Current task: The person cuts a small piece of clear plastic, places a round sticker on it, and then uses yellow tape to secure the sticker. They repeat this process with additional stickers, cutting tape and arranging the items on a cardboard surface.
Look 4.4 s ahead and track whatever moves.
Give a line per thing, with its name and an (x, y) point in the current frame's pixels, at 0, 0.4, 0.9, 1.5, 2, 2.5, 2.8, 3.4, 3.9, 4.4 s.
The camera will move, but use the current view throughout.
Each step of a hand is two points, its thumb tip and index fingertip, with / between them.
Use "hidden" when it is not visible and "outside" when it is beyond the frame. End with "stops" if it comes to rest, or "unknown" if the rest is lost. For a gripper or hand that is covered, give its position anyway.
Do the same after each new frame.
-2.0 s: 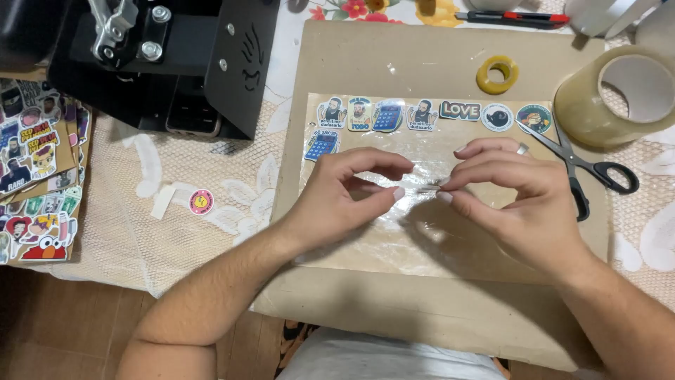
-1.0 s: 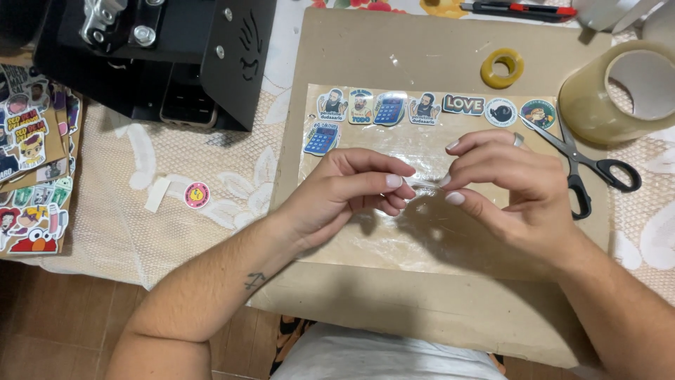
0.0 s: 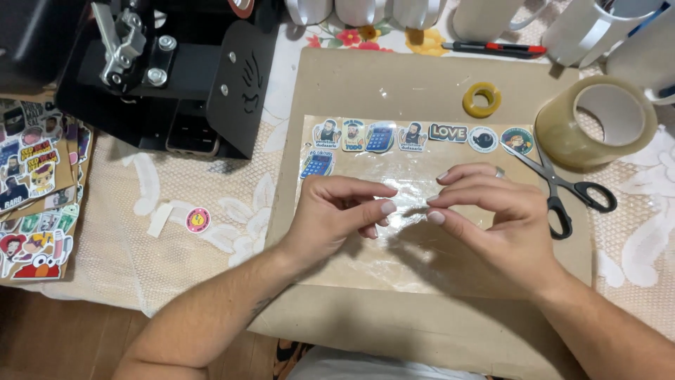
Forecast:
black-handled scissors: (555, 184) (555, 184) (555, 184) (545, 167) (551, 184) (597, 196) (614, 187) (471, 282) (459, 270) (463, 261)
small piece of clear tape: (411, 209) (414, 200) (414, 202) (401, 200) (403, 202) (426, 219) (431, 222) (441, 228) (432, 222) (440, 213)
left hand: (392, 208)/(395, 192) (396, 219)/(393, 190) (390, 206)/(385, 173) (399, 212)/(397, 190) (399, 206)/(401, 195) (413, 220)/(418, 213) (426, 267)/(439, 225) (426, 228)/(428, 216) (424, 225)/(426, 216) (412, 214)/(424, 202)
right hand: (430, 214)/(432, 206) (435, 212)/(433, 205) (435, 208)/(431, 206) (539, 202)/(542, 176) (562, 218)/(563, 176) (606, 236)/(613, 192) (613, 228)/(626, 182) (441, 324)/(461, 288) (428, 308)/(442, 276) (430, 288)/(446, 273)

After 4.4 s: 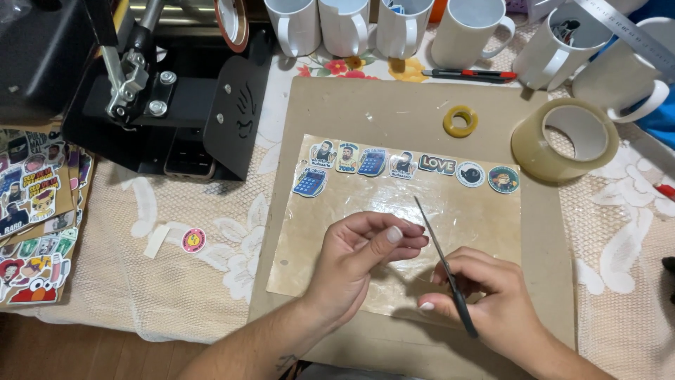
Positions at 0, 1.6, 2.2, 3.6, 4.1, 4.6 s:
black-handled scissors: (450, 277) (548, 231) stops
round pink and yellow sticker: (193, 240) (248, 256) (425, 258) (426, 258) (405, 238) (391, 237)
left hand: (397, 233)/(409, 221) (237, 258)/(184, 213) (395, 271)/(375, 223) (405, 280)/(375, 249) (393, 242)/(348, 173) (346, 289)/(328, 219)
right hand: (420, 305)/(435, 289) (548, 234)/(550, 214) (442, 288)/(433, 275) (437, 278)/(440, 272) (423, 240)/(421, 239) (400, 233)/(393, 227)

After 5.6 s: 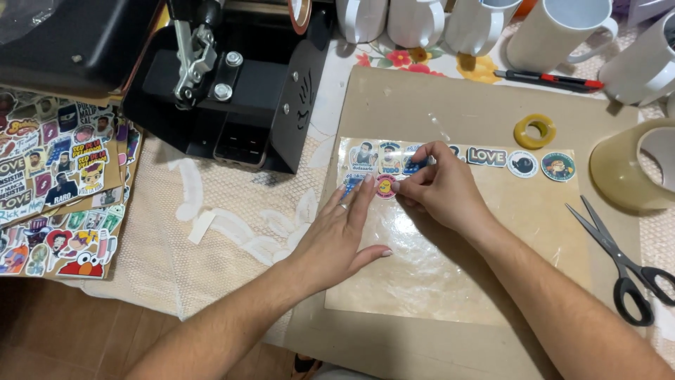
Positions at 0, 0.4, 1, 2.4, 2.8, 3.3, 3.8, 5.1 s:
white mug: (477, 25) (477, 25) (477, 25) (477, 25) (477, 25) (484, 5) (478, 20) (490, 1)
left hand: (392, 250)/(371, 172) (390, 247)/(373, 174) (390, 251)/(373, 178) (468, 262)/(485, 236) (450, 228)/(470, 209) (445, 239)/(449, 197) (452, 242)/(455, 192) (447, 236)/(441, 185)
right hand: (398, 187)/(411, 164) (397, 192)/(391, 185) (399, 197)/(380, 192) (490, 250)/(496, 228) (497, 143)/(499, 124) (485, 32)/(472, 51) (476, 57)/(466, 78) (425, 58)/(413, 69)

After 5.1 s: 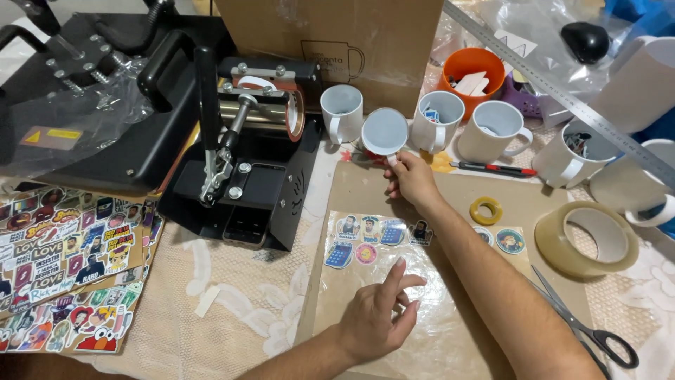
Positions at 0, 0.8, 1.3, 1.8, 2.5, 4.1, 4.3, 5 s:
white mug: (384, 135) (386, 117) (386, 117) (386, 117) (386, 117) hidden hidden hidden
clear plastic bag of stickers: hidden hidden hidden (370, 4) (353, 228) (359, 231) (362, 231) (374, 245)
left hand: (415, 305)/(399, 263) (405, 288)/(376, 250) (406, 285)/(377, 244) (375, 272)/(342, 217) (362, 234)/(338, 210) (370, 245)/(331, 211) (374, 242)/(332, 209) (383, 252)/(345, 208)

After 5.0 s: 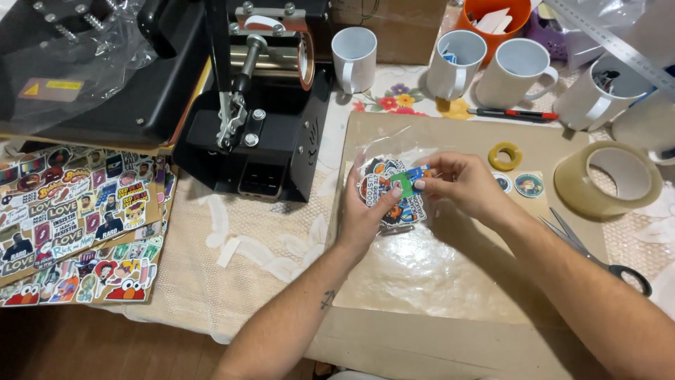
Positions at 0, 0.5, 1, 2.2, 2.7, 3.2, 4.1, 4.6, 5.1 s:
white mug: (354, 59) (354, 59) (354, 59) (354, 59) (354, 59) (354, 59) (367, 57) (412, 89) (368, 62)
clear plastic bag of stickers: (391, 191) (395, 189) (387, 180) (111, 54) stops
left hand: (402, 195)/(361, 156) (396, 186)/(364, 155) (385, 178)/(348, 148) (381, 179)/(368, 160) (345, 181)/(335, 159) (386, 180)/(369, 153) (377, 183)/(345, 149) stops
right hand: (417, 186)/(418, 167) (434, 188)/(437, 179) (394, 188)/(395, 165) (122, 45)/(134, 30) unknown

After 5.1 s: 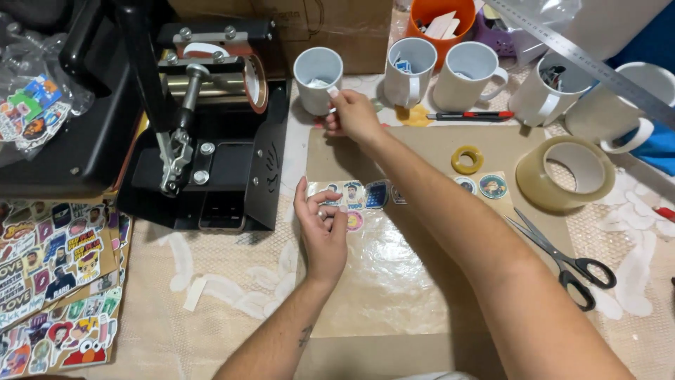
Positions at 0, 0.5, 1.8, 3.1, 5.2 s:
white mug: (465, 76) (464, 76) (447, 97) (430, 228) hidden
pile of white-backed stickers: hidden hidden (454, 95) (404, 280) (404, 280)
left hand: (340, 211)/(299, 179) (343, 211)/(306, 179) (343, 212)/(307, 180) (355, 216)/(328, 179) (354, 211)/(338, 181)
right hand: (333, 92)/(327, 106) (499, 71)/(523, 41) (471, 119)/(475, 112) (466, 260)/(466, 266) unknown

